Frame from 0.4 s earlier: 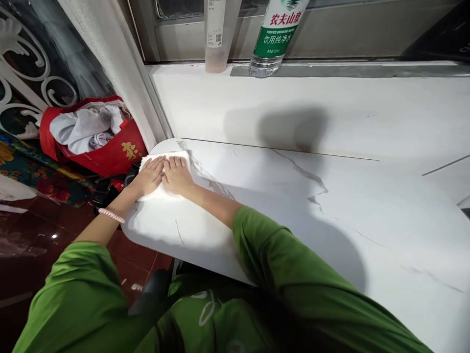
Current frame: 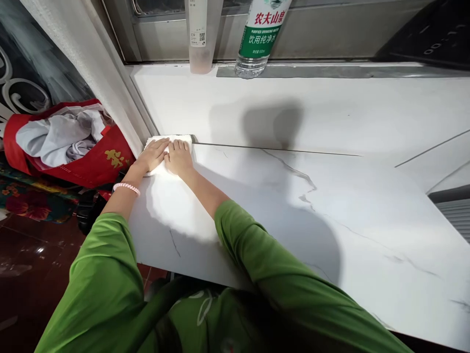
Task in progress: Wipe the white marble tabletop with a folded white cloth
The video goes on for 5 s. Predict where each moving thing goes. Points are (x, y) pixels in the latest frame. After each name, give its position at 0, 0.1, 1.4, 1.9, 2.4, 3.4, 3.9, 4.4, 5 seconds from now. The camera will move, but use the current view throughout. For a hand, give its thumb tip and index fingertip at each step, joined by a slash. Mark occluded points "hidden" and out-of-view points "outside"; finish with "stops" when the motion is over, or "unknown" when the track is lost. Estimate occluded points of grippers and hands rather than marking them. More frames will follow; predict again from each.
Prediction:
folded white cloth: (167, 155) (168, 156) (198, 156) (208, 172) (248, 252) (266, 193) (310, 240) (282, 167) (308, 195)
left hand: (166, 153)/(171, 142) (166, 154)/(171, 143) (197, 154)/(202, 143) (208, 173)/(210, 159) (251, 251)/(256, 224) (266, 190)/(269, 173) (315, 237)/(318, 215) (281, 164)/(285, 151) (314, 195)/(311, 176)
right hand: (168, 154)/(170, 145) (168, 155)/(171, 146) (200, 155)/(200, 144) (212, 174)/(209, 160) (253, 255)/(244, 226) (270, 192)/(266, 176) (317, 243)/(310, 214) (286, 165)/(278, 155) (321, 198)/(308, 178)

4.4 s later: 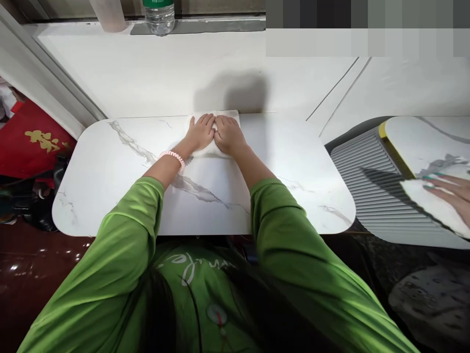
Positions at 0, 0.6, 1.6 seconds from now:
folded white cloth: (214, 133) (232, 154) (247, 135)
left hand: (211, 130)/(216, 118) (234, 152)/(234, 137) (249, 131)/(251, 119)
right hand: (216, 131)/(211, 123) (239, 153)/(231, 139) (254, 133)/(246, 122)

